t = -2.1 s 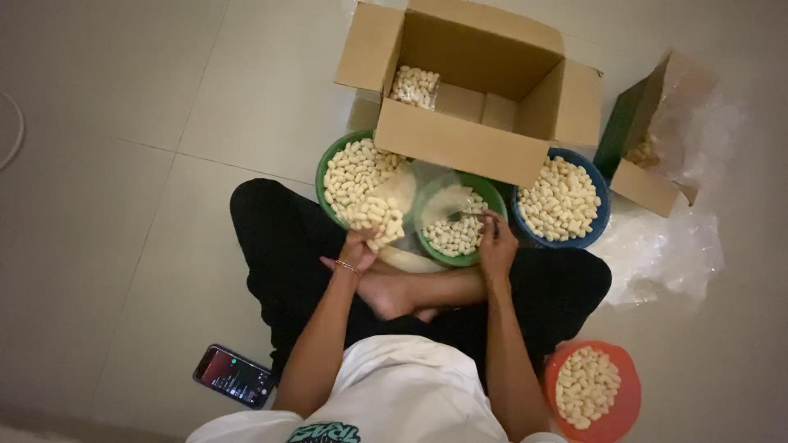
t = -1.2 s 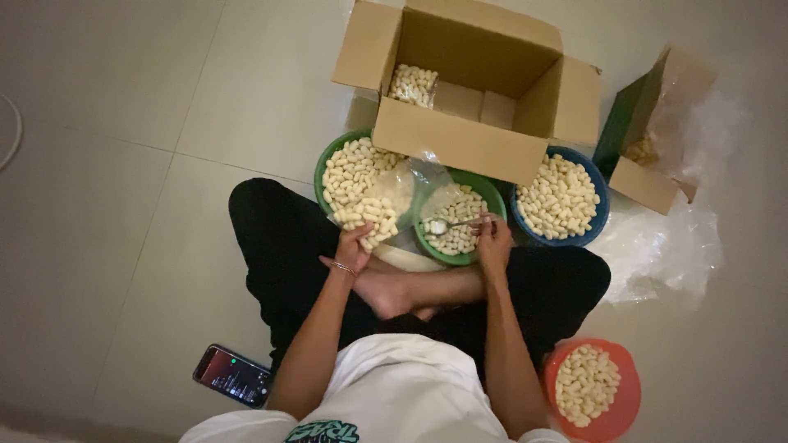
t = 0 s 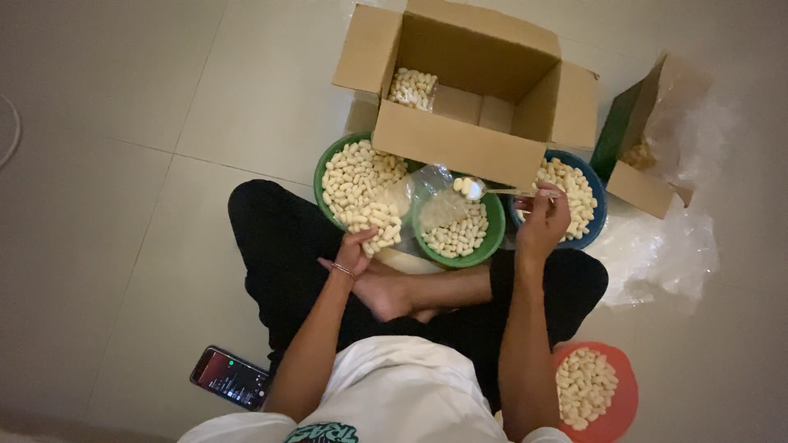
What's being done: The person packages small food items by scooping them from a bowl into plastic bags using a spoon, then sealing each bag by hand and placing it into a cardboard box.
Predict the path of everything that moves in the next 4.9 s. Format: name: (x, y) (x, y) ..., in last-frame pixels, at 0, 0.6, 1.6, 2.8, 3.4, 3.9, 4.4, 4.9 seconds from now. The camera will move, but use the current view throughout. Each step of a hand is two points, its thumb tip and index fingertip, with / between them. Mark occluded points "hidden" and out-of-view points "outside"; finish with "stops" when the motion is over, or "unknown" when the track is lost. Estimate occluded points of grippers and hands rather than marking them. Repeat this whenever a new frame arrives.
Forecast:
metal spoon: (495, 191) (462, 193) (463, 214) (449, 219) (451, 223) (467, 222) (512, 194) (442, 203)
left hand: (376, 231)/(374, 214) (378, 226)/(378, 216) (362, 226)/(364, 211) (363, 221)/(368, 211) (365, 225)/(366, 210) stops
right hand: (546, 190)/(539, 183) (503, 195)/(497, 192) (485, 219)/(479, 210) (467, 221)/(459, 215) (480, 221)/(473, 218) (500, 221)/(494, 223) (561, 196)/(555, 188) (473, 197)/(463, 200)

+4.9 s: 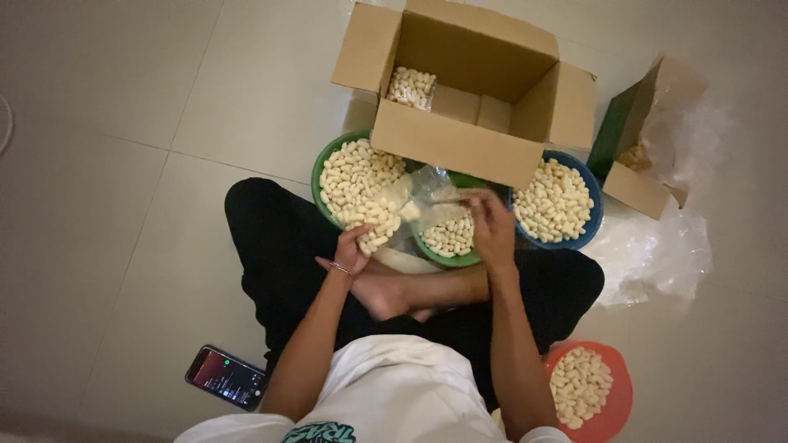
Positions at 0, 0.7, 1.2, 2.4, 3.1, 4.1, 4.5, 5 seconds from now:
metal spoon: (441, 202) (450, 195) (429, 198) (455, 217) (451, 222) (466, 191) (467, 190) (464, 236)
clear plastic bag of snacks: (387, 218) (391, 220) (392, 224) (385, 214) (386, 215) (392, 223) (392, 218) (396, 193)
left hand: (368, 226)/(371, 214) (364, 221)/(374, 216) (367, 220)/(379, 214) (357, 216)/(369, 207) (359, 217)/(370, 208) (367, 222)/(373, 210) (364, 219)/(374, 210) (373, 227)/(378, 180)
right hand: (472, 196)/(463, 199) (487, 195)/(475, 190) (470, 203)/(461, 199) (470, 222)/(467, 215) (485, 222)/(477, 219) (503, 186)/(497, 192) (506, 196)/(496, 193) (491, 236)/(491, 231)

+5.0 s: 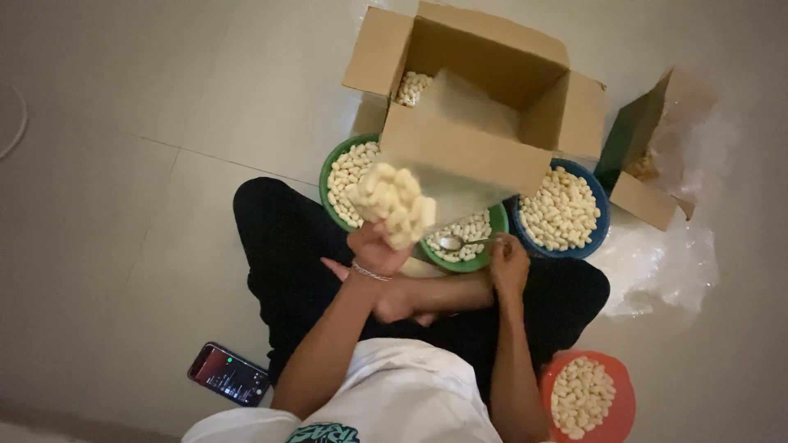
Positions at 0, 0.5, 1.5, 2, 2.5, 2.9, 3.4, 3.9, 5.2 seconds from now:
clear plastic bag of snacks: (404, 197) (415, 214) (441, 241) (447, 242) (455, 235) (447, 228) (445, 246) (438, 245) (430, 245)
left hand: (381, 230)/(387, 184) (404, 240)/(400, 204) (441, 264)/(422, 234) (429, 226)/(426, 243) (428, 221)/(425, 228) (421, 217)/(419, 234) (423, 212)/(416, 236) (414, 217)/(394, 208) (432, 252)/(422, 235)
right hand: (498, 242)/(497, 237) (473, 237)/(480, 226) (476, 234)/(471, 234) (483, 229)/(493, 216) (483, 228)/(492, 226) (484, 236)/(481, 227) (478, 241)/(478, 236) (456, 231)/(461, 238) (465, 228)/(461, 252)

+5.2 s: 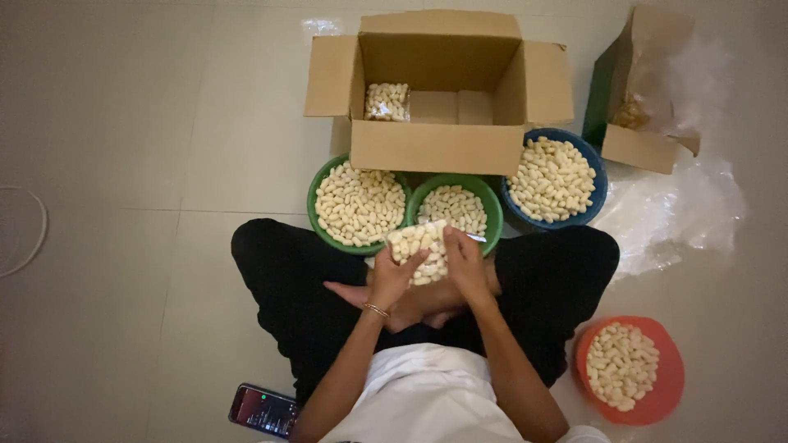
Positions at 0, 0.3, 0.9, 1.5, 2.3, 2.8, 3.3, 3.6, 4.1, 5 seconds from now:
clear plastic bag of snacks: (420, 251) (419, 253) (419, 260) (420, 258) (419, 261) (418, 259) (416, 256) (407, 244) stops
left hand: (424, 257)/(412, 242) (441, 271)/(425, 249) (423, 251)/(422, 247) (429, 259)/(421, 247) (412, 241)/(415, 248) (436, 270)/(421, 252) (439, 283)/(424, 252) (420, 268)/(403, 245) stops
right hand: (447, 227)/(449, 252) (446, 229)/(450, 255) (438, 231)/(442, 254) (424, 241)/(433, 253) (425, 236)/(436, 254) (436, 231)/(441, 251) (431, 234)/(445, 257) (444, 241)/(440, 240) (437, 252)/(434, 252) (429, 255)/(433, 250)

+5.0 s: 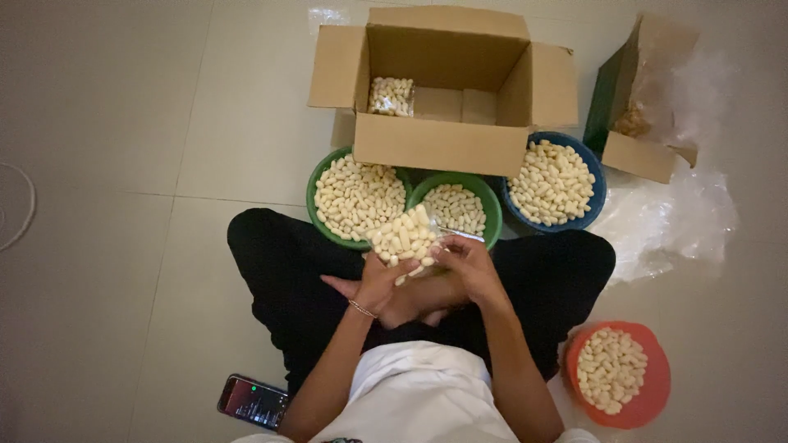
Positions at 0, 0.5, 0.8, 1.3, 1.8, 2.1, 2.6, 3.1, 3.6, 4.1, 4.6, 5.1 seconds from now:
clear plastic bag of snacks: (406, 241) (406, 242) (407, 244) (413, 251) (421, 255) (424, 252) (425, 221) (441, 96) (434, 133) (426, 125) (419, 105) (419, 105)
left hand: (424, 265)/(405, 234) (422, 265)/(405, 236) (422, 264)/(410, 239) (422, 275)/(409, 252) (431, 282)/(421, 252) (440, 279)/(427, 249) (414, 257)/(405, 228) (256, 266)/(241, 247) (257, 265)/(246, 247) (255, 262)/(244, 245) (256, 257)/(247, 241) (264, 265)/(249, 254)
right hand: (432, 253)/(436, 248) (434, 257)/(438, 242) (426, 256)/(432, 244) (434, 236)/(441, 232) (450, 230)/(444, 232) (453, 232)/(444, 247) (434, 203)/(451, 206) (459, 84)/(465, 93) (452, 129)/(455, 135) (444, 132)/(451, 129) (451, 86)/(456, 75) (564, 193)/(571, 191)

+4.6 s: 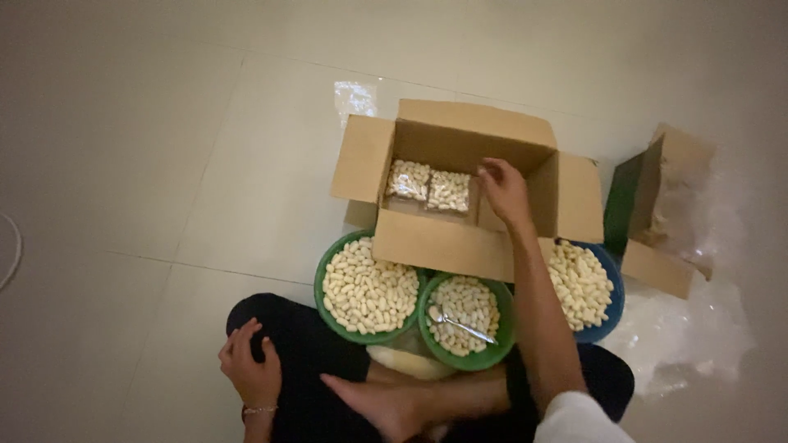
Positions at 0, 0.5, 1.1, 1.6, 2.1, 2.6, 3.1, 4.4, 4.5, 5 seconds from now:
empty clear plastic bag: hidden hidden hidden hidden hidden (677, 360) (452, 388) (424, 335) (435, 345) (446, 359)
left hand: (265, 342)/(258, 324) (274, 352)/(259, 339) (290, 340)/(278, 329) (292, 338)/(279, 327) (292, 336)/(279, 326) (304, 339)/(294, 330) (419, 351)/(427, 334) (351, 332)/(356, 331) (356, 333)/(361, 331) (381, 345)/(383, 341)
right hand: (482, 176)/(487, 164) (590, 289)/(596, 286) (618, 357)/(616, 354) (629, 369)/(630, 369) (618, 376)/(614, 383) (667, 379)/(666, 374) (496, 400)/(492, 384) (540, 340)/(534, 336) (541, 348)/(522, 333) (520, 339)/(509, 348)

